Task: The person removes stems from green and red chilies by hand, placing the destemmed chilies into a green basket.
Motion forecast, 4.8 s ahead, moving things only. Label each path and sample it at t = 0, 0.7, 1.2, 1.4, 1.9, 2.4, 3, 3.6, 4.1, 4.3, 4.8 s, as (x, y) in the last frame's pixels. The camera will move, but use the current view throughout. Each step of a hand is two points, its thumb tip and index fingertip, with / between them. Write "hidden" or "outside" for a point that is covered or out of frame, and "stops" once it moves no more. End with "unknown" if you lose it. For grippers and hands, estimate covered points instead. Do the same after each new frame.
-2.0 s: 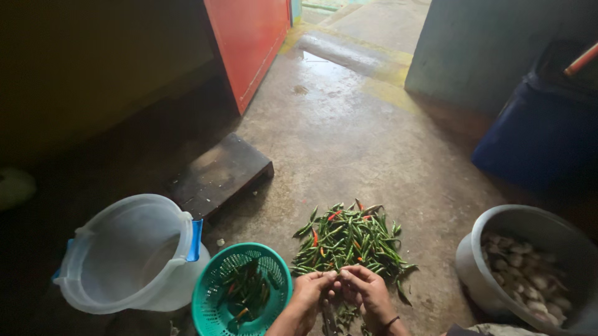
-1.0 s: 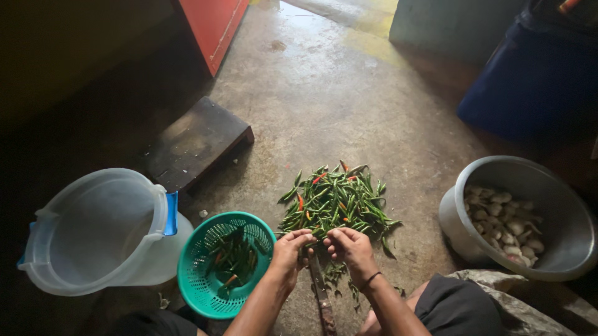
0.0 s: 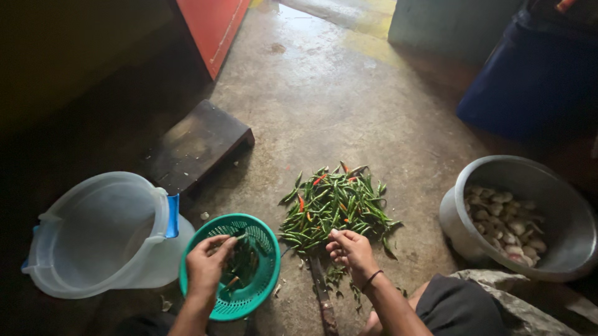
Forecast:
green chili: hidden (318, 243) (320, 246) (321, 246) (321, 242) (295, 253) (239, 254) hidden hidden hidden hidden
green chili: hidden hidden hidden hidden hidden hidden hidden (290, 265) (282, 265) (275, 271) (283, 276)
left hand: (232, 242)/(229, 237) (314, 239)/(316, 235) (317, 245)/(319, 244) (317, 247)/(320, 246) (320, 245)/(322, 243) (296, 247)/(297, 245) (230, 257)/(235, 258) (289, 261)/(293, 246) (282, 260)/(285, 252) (277, 269)/(280, 265) (281, 269)/(284, 275)
right hand: (335, 231)/(331, 238) (326, 235)/(320, 236) (328, 235)/(326, 236) (329, 235)/(327, 236) (335, 235)/(332, 237) (344, 244)/(341, 238) (343, 262)/(346, 251) (318, 256)/(315, 258) (293, 275)/(293, 271) (289, 276)/(291, 272) (296, 273)/(293, 276)

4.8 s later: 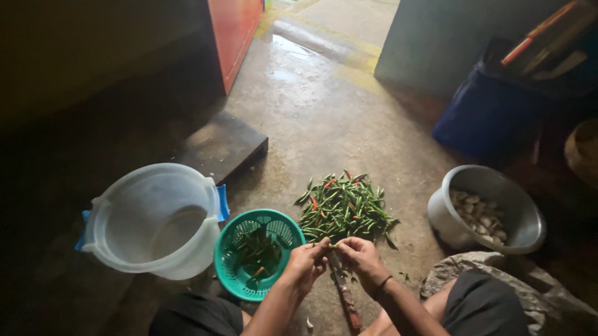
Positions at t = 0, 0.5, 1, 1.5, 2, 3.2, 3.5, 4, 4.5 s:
left hand: (326, 240)/(327, 246) (328, 230)/(336, 231) (326, 239)/(331, 235) (329, 240)/(333, 238) (268, 234)/(263, 237) (317, 245)/(313, 220) (342, 240)/(340, 239) (328, 246)/(329, 243) (312, 261)/(314, 255)
right hand: (339, 243)/(335, 246) (381, 240)/(378, 237) (341, 257)/(343, 252) (355, 243)/(350, 245) (370, 234)/(370, 230) (346, 230)/(345, 229) (348, 238)/(351, 240) (352, 237)/(350, 236) (349, 234)/(345, 226)

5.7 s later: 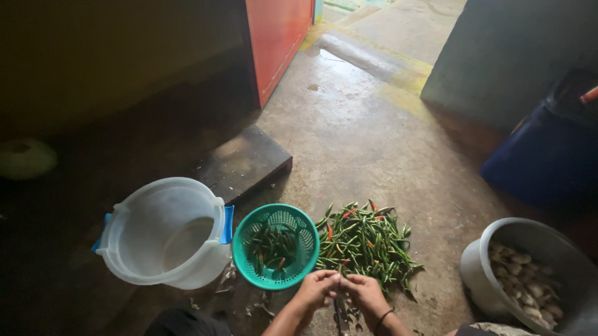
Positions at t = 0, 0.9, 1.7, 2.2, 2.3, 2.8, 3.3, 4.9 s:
green chili: (339, 277) (339, 285) (338, 286) (336, 288) (337, 285) (337, 286) (337, 294) hidden
left hand: (337, 277)/(338, 276) (337, 284)/(341, 287) (341, 288)/(338, 288) (339, 288)/(339, 296) (339, 287)/(340, 296) (334, 287)/(337, 293) (337, 291)/(338, 300) (288, 287)/(292, 287)
right hand: (343, 281)/(339, 281) (340, 290)/(341, 301) (345, 285)/(348, 286) (340, 288)/(346, 287) (342, 286)/(349, 285) (352, 282)/(349, 278) (344, 284)/(344, 287) (308, 262)/(310, 268)

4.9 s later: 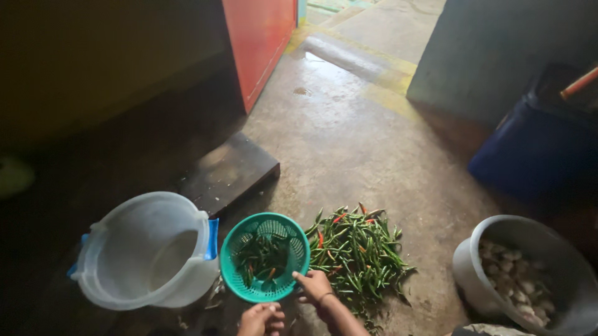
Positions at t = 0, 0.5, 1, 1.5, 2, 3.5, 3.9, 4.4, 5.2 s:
green plastic basket: (265, 258) (360, 187) (436, 194) stops
pile of green and red chilies: (356, 254) (356, 254) (356, 254) (337, 233) (323, 236) (306, 245) stops
left hand: (275, 301)/(280, 300) (306, 300)/(296, 298) (314, 302)/(290, 290) (321, 300)/(298, 264) (305, 286)/(289, 248) (314, 294)/(314, 282) (337, 305)/(334, 301) (334, 301)/(333, 302) (312, 294)/(314, 297)
right hand: (295, 274)/(298, 279) (385, 212)/(384, 215) (392, 231)/(409, 231) (332, 253)/(360, 237) (348, 247)/(350, 242) (350, 285)/(351, 282) (330, 299)/(333, 299) (346, 288)/(350, 285) (332, 286)/(333, 287)

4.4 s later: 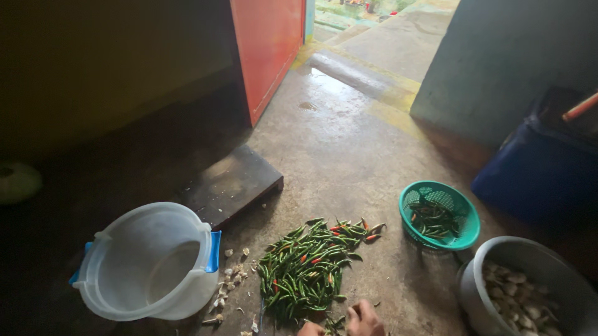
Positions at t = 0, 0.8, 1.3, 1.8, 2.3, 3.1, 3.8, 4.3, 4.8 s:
small bunch of green chilies: hidden (304, 324) (326, 317) (282, 315) (274, 305) (285, 306) (294, 306) (284, 307) (296, 293)
left hand: (334, 325)/(333, 326) (311, 317)/(313, 319) (327, 311)/(330, 316) (279, 305)/(286, 305) (278, 296)/(277, 307) (333, 323)/(332, 321) (302, 304)/(302, 297) (293, 299)/(294, 303) (297, 291)/(299, 292)
right hand: (347, 311)/(351, 309) (332, 309)/(333, 309) (330, 306)/(333, 307) (347, 317)/(346, 300) (311, 302)/(311, 297) (327, 308)/(325, 310) (342, 279)/(344, 272) (317, 270)/(321, 264) (310, 289)/(312, 288)

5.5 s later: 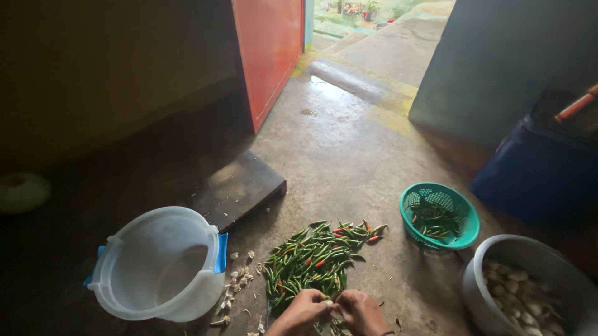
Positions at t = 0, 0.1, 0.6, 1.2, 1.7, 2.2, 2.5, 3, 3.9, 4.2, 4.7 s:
small bunch of green chilies: (331, 304) (333, 299) (325, 302) (319, 314) (300, 310) (296, 310) (301, 314) (296, 316) (285, 301) (278, 309) (278, 316)
orange chili: hidden hidden hidden hidden hidden (336, 276) (335, 276) (340, 277) (301, 305) (283, 312) (283, 322)
left hand: (330, 301)/(330, 304) (334, 296)/(335, 301) (329, 302)/(330, 303) (318, 318)/(319, 311) (306, 311)/(307, 309) (307, 309)/(308, 309) (313, 312)/(313, 313) (309, 312)/(309, 313) (290, 294)/(297, 300) (276, 292)/(282, 299) (281, 301)/(285, 308)
right hand: (339, 308)/(341, 304) (342, 300)/(343, 298) (346, 298)/(341, 294) (348, 310)/(347, 312) (349, 294)/(350, 293) (339, 283)/(346, 282) (339, 285)/(345, 279) (340, 284)/(346, 282) (352, 309)/(356, 307) (330, 287)/(327, 277) (317, 278)/(314, 275)

